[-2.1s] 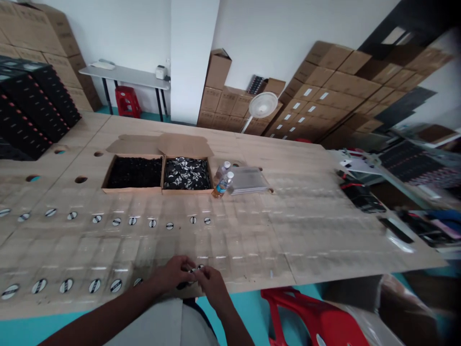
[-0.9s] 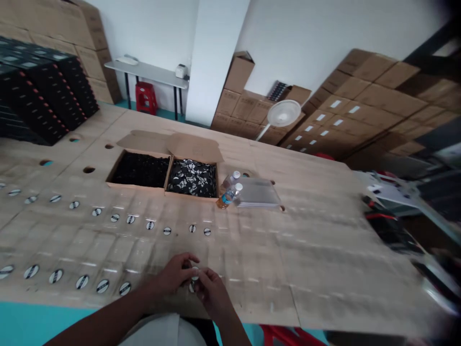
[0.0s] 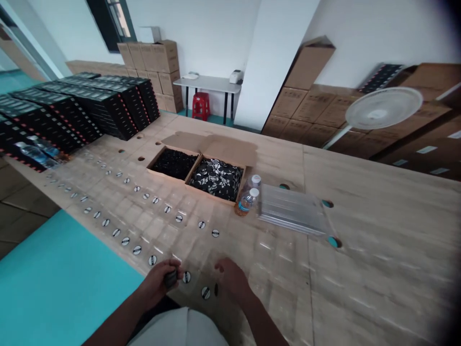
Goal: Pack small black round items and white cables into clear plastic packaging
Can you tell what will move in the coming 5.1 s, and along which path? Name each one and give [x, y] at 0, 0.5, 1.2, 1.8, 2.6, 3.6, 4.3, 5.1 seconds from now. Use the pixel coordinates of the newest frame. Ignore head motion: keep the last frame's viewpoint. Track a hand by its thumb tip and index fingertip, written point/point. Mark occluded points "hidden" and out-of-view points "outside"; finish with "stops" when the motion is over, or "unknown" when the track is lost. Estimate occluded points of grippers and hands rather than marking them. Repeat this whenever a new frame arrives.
stack of black round discs: [171, 279] [164, 284] [164, 278] [192, 276] [191, 291] [192, 299] [205, 297] [223, 319]
black disc with white label: hidden hidden hidden hidden hidden hidden [271, 269] [263, 258]
left hand: [176, 267]/[178, 264] [168, 278]/[174, 275] [170, 268]/[175, 261] [194, 285]/[198, 279] [200, 290]/[197, 289] [196, 301]/[203, 293] [209, 294]/[217, 285] [225, 311]/[227, 302]
right hand: [220, 278]/[215, 270] [214, 293]/[217, 294] [224, 246]/[224, 252] [198, 274]/[200, 286] [234, 306]/[230, 318] [263, 337]/outside [274, 267]/[270, 277] [268, 258]/[266, 256]

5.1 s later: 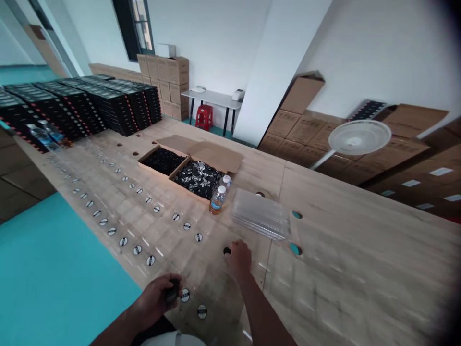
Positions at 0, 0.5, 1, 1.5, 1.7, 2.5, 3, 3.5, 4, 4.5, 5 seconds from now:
stack of black round discs: [172, 290] [189, 281] [210, 289] [204, 294] [207, 303] [190, 315] [209, 334] outside outside [241, 345] [241, 318]
black disc with white label: hidden hidden [232, 278] [239, 269] stops
black disc with white label: hidden hidden hidden hidden hidden [216, 326] [231, 340] stops
left hand: [175, 284]/[180, 278] [198, 275]/[199, 272] [217, 284]/[220, 279] [214, 291]/[213, 290] [219, 299]/[214, 295] [197, 312]/[205, 308] unknown
right hand: [230, 251]/[229, 250] [230, 259]/[229, 262] [238, 273]/[236, 283] [237, 275]/[236, 289] [219, 295]/[220, 304] [223, 343]/[220, 345] [198, 333]/outside outside outside outside [256, 302]/[255, 318]

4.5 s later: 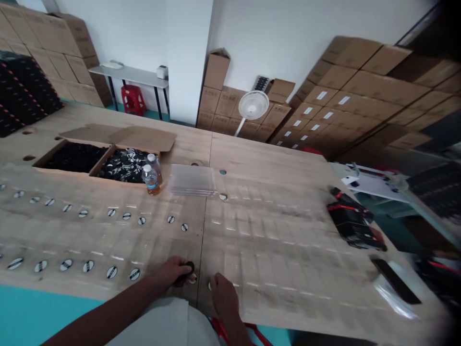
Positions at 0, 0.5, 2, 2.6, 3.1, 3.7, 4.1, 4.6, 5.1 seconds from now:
stack of black round discs: [184, 273] [183, 257] [192, 259] [188, 283] [182, 280] [174, 262] [179, 261] [190, 278] [194, 281]
black disc with white label: hidden [192, 250] [203, 229] stops
black disc with white label: hidden hidden hidden [240, 295] [232, 298] [232, 298] [232, 298] [231, 300] [231, 302]
left hand: [195, 268]/[191, 272] [191, 248]/[186, 256] [197, 257]/[196, 262] [195, 279]/[199, 277] [189, 275]/[189, 278] [181, 256]/[180, 260] [187, 256]/[184, 260] [199, 273]/[196, 277] [202, 277]/[199, 280]
right hand: [211, 275]/[210, 285] [195, 241]/[196, 251] [199, 252]/[201, 262] [239, 291]/[239, 300] [234, 268]/[231, 271] [217, 228]/[215, 234] [242, 266]/[239, 270] [237, 301]/[234, 296] [236, 301]/[235, 297]

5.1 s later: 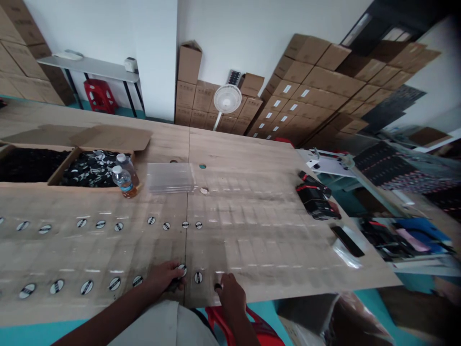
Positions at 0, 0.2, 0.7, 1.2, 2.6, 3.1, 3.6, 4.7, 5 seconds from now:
stack of black round discs: [178, 276] [179, 275] [196, 270] [211, 262] [239, 266] [234, 280] [217, 293] [265, 281] [273, 277]
black disc with white label: hidden hidden [200, 265] [214, 233] stops
left hand: [186, 271]/[184, 274] [188, 269]/[184, 274] [205, 266]/[201, 273] [217, 252]/[213, 247] [245, 260]/[242, 258] [242, 274]/[232, 276] [226, 284]/[220, 290] [273, 280]/[269, 284] [278, 273]/[276, 278]
right hand: [222, 286]/[221, 282] [223, 280]/[221, 279] [209, 264]/[208, 271] [223, 225]/[222, 231] [239, 260]/[239, 264] [239, 272]/[237, 279] [240, 282]/[240, 287] [272, 270]/[270, 276] [279, 271]/[279, 278]

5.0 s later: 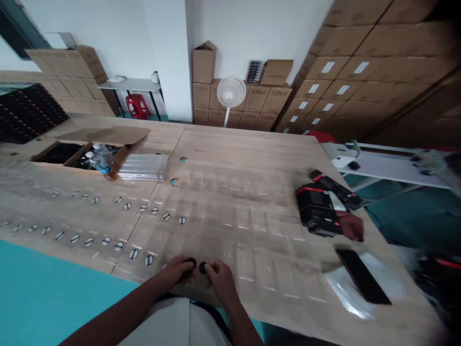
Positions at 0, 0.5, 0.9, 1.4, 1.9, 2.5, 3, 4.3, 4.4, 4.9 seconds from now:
stack of black round discs: [189, 266] [195, 266] [201, 269] [205, 277] [214, 279] [253, 292] [288, 311] [287, 293] [281, 287] [277, 263]
black disc with white label: [203, 268] [205, 268] hidden hidden hidden [187, 275] stops
black disc with white label: hidden hidden hidden hidden hidden [257, 301] hidden [221, 295] stops
black disc with white label: hidden hidden hidden hidden hidden hidden [257, 299] [243, 304] stops
black disc with white label: hidden hidden hidden hidden hidden hidden hidden [281, 287] [287, 275] [304, 255]
left hand: [195, 264]/[195, 270] [202, 266]/[201, 272] [205, 268]/[206, 274] [212, 278]/[212, 284] [220, 283]/[217, 287] [261, 295]/[260, 302] [297, 312]/[295, 318] [298, 295]/[289, 296] [291, 287]/[287, 287] [285, 266]/[278, 268]
right hand: [206, 266]/[205, 273] [209, 262]/[207, 272] [229, 279]/[226, 287] [239, 282]/[237, 296] [239, 279]/[235, 291] [279, 304]/[279, 317] [304, 311]/[304, 323] [294, 284]/[295, 297] [301, 274]/[301, 287] [307, 251]/[304, 263]

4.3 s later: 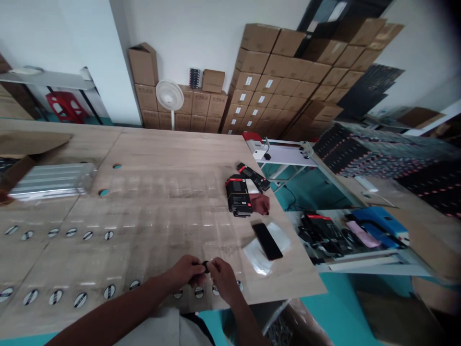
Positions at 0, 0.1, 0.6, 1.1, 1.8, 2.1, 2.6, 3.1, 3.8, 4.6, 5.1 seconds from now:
stack of black round discs: [200, 270] [195, 267] [195, 246] [193, 245] [187, 243] [176, 247] [157, 249] [126, 247] [111, 247] [103, 244] [100, 232]
black disc with white label: [206, 266] [213, 253] [227, 231] [227, 231] [228, 230] [228, 230] [228, 230] [228, 230] [228, 230] hidden hidden
black disc with white label: hidden hidden hidden hidden hidden [194, 229] [180, 230] stops
black disc with white label: hidden hidden hidden hidden hidden hidden hidden [145, 240] [145, 235] [144, 229] [144, 229]
left hand: [206, 268]/[203, 272] [202, 264]/[202, 265] [199, 247]/[197, 250] [199, 240]/[199, 245] [192, 238]/[192, 246] [180, 243]/[180, 250] [160, 247]/[164, 245] [135, 238]/[135, 246] [115, 231]/[117, 248] [108, 236]/[111, 243] [104, 222]/[107, 231]
right hand: [209, 260]/[211, 270] [217, 249]/[217, 260] [223, 228]/[222, 239] [212, 227]/[214, 234] [201, 229]/[203, 236] [190, 228]/[191, 233] [176, 226]/[177, 231] [145, 234]/[148, 242] [122, 237]/[130, 244] [120, 227]/[124, 233] [106, 218]/[113, 226]

